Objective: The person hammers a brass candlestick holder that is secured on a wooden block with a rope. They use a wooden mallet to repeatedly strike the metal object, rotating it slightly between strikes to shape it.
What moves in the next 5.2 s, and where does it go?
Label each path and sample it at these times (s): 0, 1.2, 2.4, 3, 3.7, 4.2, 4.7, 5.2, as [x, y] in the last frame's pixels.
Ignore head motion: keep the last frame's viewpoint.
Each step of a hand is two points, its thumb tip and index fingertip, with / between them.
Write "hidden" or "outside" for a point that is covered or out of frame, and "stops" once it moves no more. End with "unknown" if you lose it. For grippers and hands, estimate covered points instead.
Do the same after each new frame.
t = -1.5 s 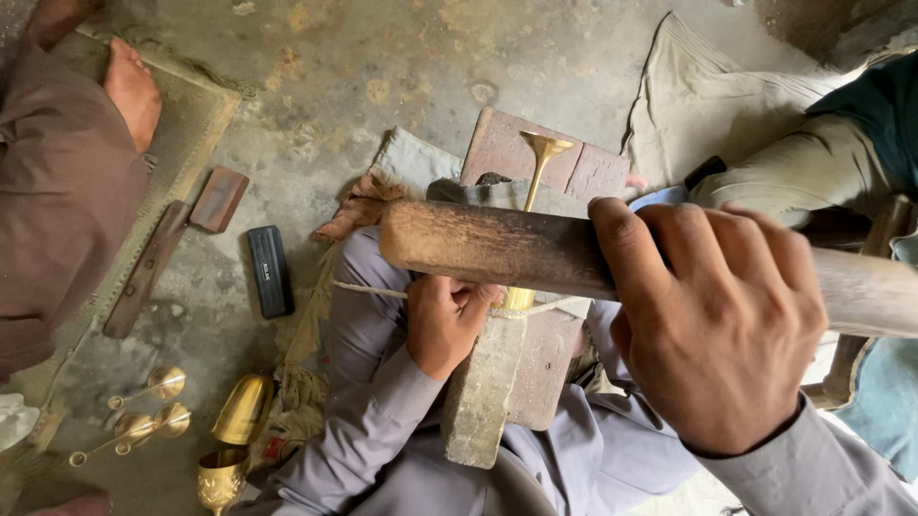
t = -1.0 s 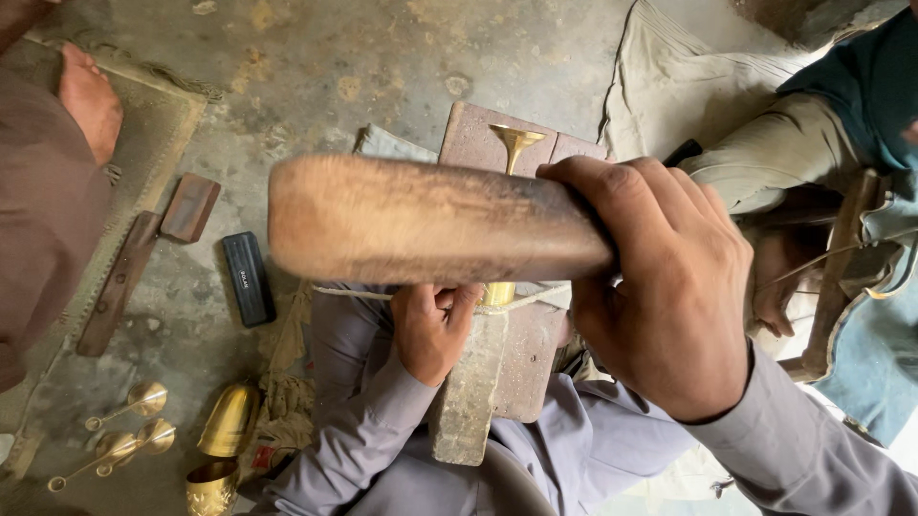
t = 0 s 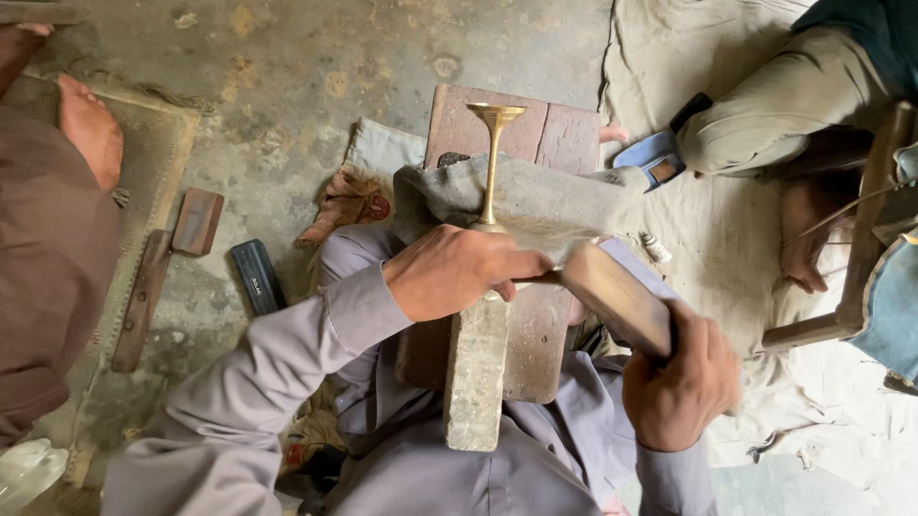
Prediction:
wooden mallet bat: [648, 321] [687, 342] [592, 189] [578, 226] [628, 238] [648, 258] [597, 260] [659, 289]
small metal chisel: [542, 277] hidden [471, 228] [412, 252] hidden hidden hidden [444, 302]
left hand: [506, 275]/[550, 262] [495, 290]/[536, 281] [490, 257]/[472, 235] [445, 262]/[428, 254] [453, 295]/[444, 285] [471, 290]/[457, 276] [476, 286]/[464, 267] [491, 292]/[471, 281]
right hand: [658, 346]/[668, 303] [647, 330]/[681, 320] [600, 218]/[605, 168] [606, 260]/[599, 184] [516, 228]/[510, 193] [549, 221]/[576, 192] [600, 257]/[594, 221] [646, 259]/[644, 243]

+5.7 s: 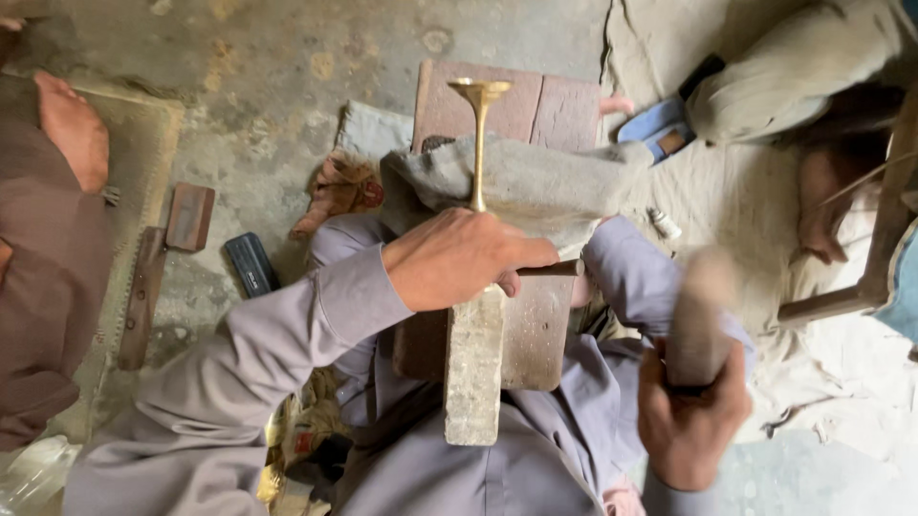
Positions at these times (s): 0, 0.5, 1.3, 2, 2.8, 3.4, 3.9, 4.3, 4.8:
wooden mallet bat: [696, 337] [656, 343] [508, 198] [657, 231] [662, 275] [672, 285] [712, 215] [624, 223] [690, 215]
small metal chisel: [552, 268] [560, 285] [442, 261] [469, 230] [539, 235] [488, 219] [497, 238] [441, 271] [489, 204]
long-stemmed brass goblet: [478, 193] [478, 193] [488, 220] [525, 197] stops
left hand: [508, 264]/[539, 257] [504, 268]/[562, 270] [453, 287]/[435, 272] [497, 248]/[471, 214] [519, 263]/[535, 227] [499, 247]/[490, 209] [503, 262]/[492, 223] [483, 256]/[459, 248] [507, 236]/[489, 197]
right hand: [657, 345]/[693, 336] [631, 339]/[656, 323] [475, 249]/[518, 211] [620, 268]/[656, 219] [669, 299]/[681, 252] [648, 314]/[681, 279] [672, 250]/[701, 191] [625, 235]/[607, 176] [674, 253]/[721, 214]

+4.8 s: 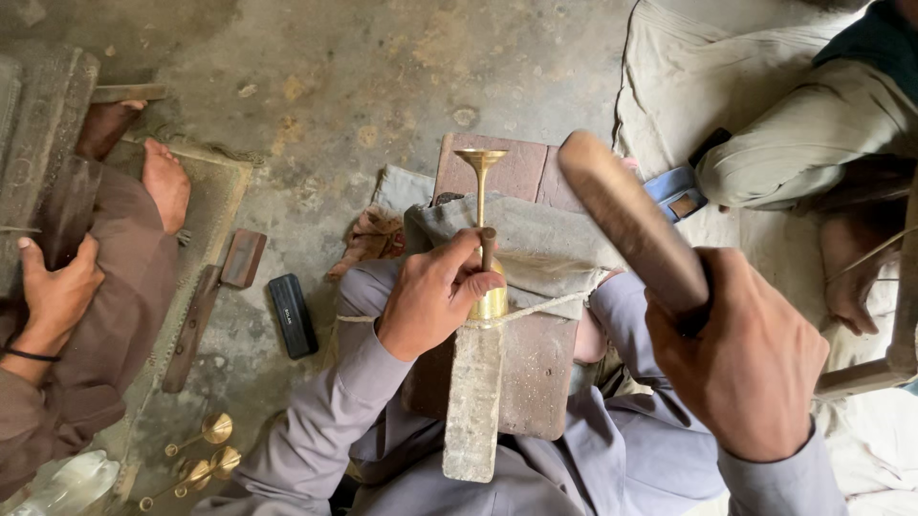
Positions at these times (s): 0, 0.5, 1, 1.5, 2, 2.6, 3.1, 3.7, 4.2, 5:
wooden mallet bat: [667, 265] [677, 244] [665, 295] [657, 345] [587, 397] [625, 408] [616, 380] [640, 290] [641, 274] [702, 357]
small metal chisel: [488, 249] [496, 252] [511, 254] [543, 293] [533, 351] [542, 322] [539, 325] [514, 270] [462, 274] [524, 282]
left hand: [502, 278]/[488, 244] [512, 279]/[494, 243] [516, 283]/[505, 251] [509, 307]/[542, 284] [508, 325]/[533, 338] [507, 321]/[567, 316] [507, 309]/[554, 319] [511, 296]/[514, 260] [503, 280]/[477, 269] [506, 305]/[523, 275]
right hand: [653, 300]/[696, 265] [681, 269]/[705, 231] [667, 305]/[671, 263] [615, 366]/[636, 353] [589, 405]/[619, 397] [603, 414]/[640, 406] [610, 391]/[644, 374] [631, 313]/[657, 284] [607, 287]/[618, 236] [636, 374]/[667, 357]

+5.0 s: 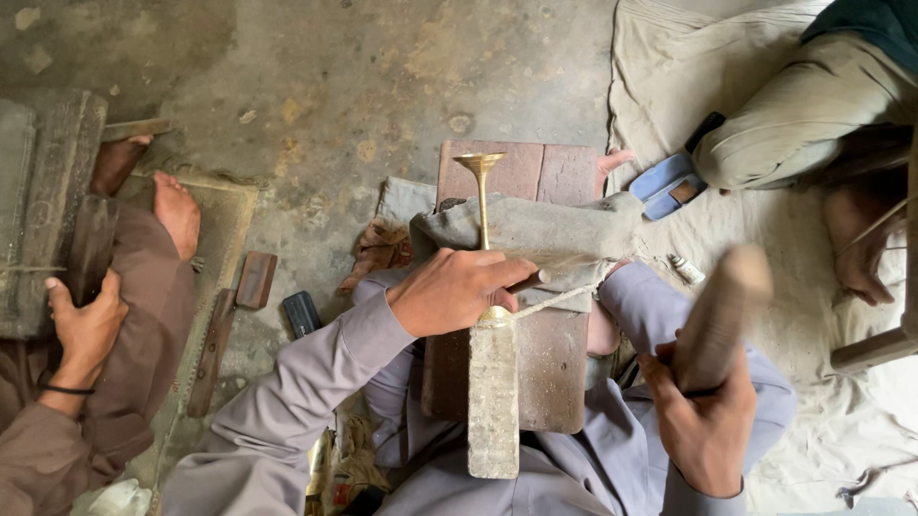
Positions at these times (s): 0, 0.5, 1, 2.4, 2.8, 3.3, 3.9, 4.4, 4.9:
wooden mallet bat: [713, 337] [639, 282] [647, 283] [681, 322] [679, 395] [643, 387] [664, 332] [635, 270] [665, 280]
small metal chisel: [531, 278] [508, 267] [501, 272] [551, 292] [549, 334] [542, 344] [502, 278] [480, 289] [458, 300]
left hand: [515, 302]/[529, 271] [512, 290]/[511, 260] [508, 297]/[500, 264] [518, 292]/[549, 284] [514, 317]/[553, 321] [515, 325]/[543, 330] [505, 299]/[507, 269] [501, 292]/[485, 281] [495, 291]/[478, 285]
right hand: [649, 360]/[679, 340] [648, 299]/[661, 269] [649, 304]/[665, 266] [644, 354]/[658, 332] [617, 368]/[636, 370] [641, 363]/[661, 349] [651, 346]/[685, 310] [619, 273]/[612, 233] [619, 269]/[595, 223]

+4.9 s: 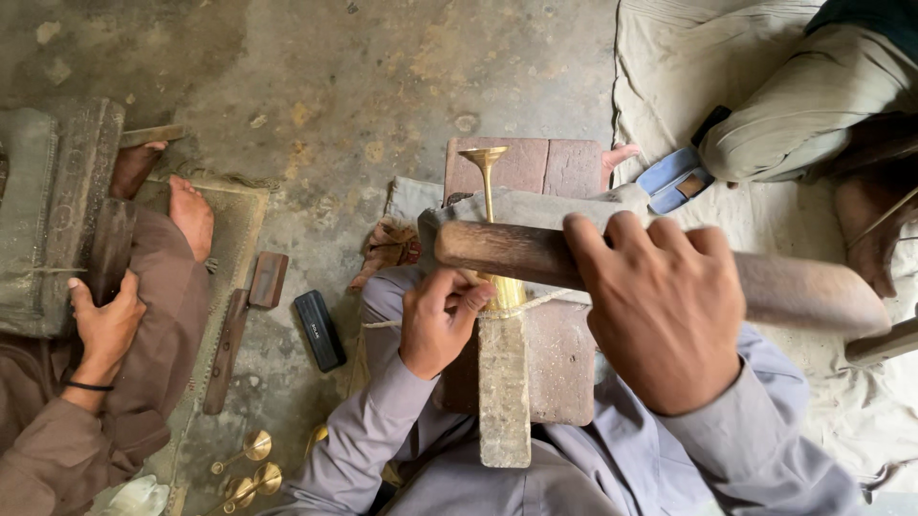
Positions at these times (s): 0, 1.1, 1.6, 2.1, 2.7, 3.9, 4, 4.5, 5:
wooden mallet bat: [653, 272] [604, 414] [604, 414] [609, 374] [678, 269] [676, 243] [690, 200] [660, 225] [682, 236]
small metal chisel: [456, 298] [353, 360] [360, 366] [402, 317] [509, 272] stops
left hand: [492, 289]/[476, 284] [380, 363]/[364, 361] [387, 371]/[373, 365] [432, 330]/[411, 303] [521, 296]/[514, 259] [519, 287]/[508, 264] [516, 288]/[507, 259] [514, 287]/[510, 255] [517, 286]/[513, 255]
right hand: [610, 264]/[585, 218] [621, 456]/[621, 382] [694, 425]/[695, 350] [581, 417]/[631, 378] [637, 328]/[687, 280] [681, 255]/[670, 207] [668, 255]/[674, 206] [675, 243]/[665, 211] [686, 251]/[670, 207]

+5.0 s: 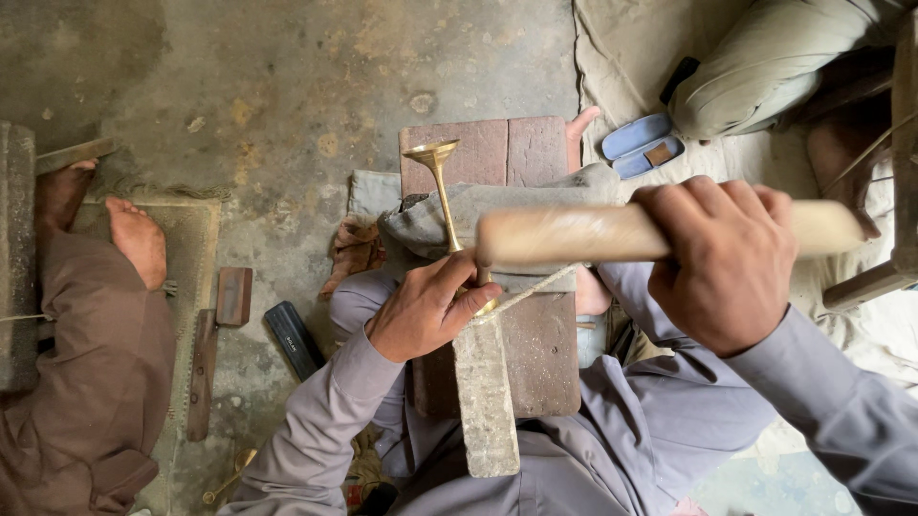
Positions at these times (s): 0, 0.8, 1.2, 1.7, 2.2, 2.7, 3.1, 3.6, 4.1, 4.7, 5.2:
wooden mallet bat: [663, 232] [666, 268] [656, 270] [680, 297] [675, 165] [544, 200] [539, 187] [574, 145] [584, 147] [551, 205] [565, 154]
right hand: [668, 249]/[649, 205] [638, 277]/[666, 247] [646, 289]/[669, 255] [664, 314]/[668, 268] [636, 276]/[680, 225] [587, 261]/[585, 216] [572, 257]/[566, 211] [583, 255]/[574, 203] [585, 259]/[581, 212] [590, 243]/[592, 230] [581, 250]/[593, 207]

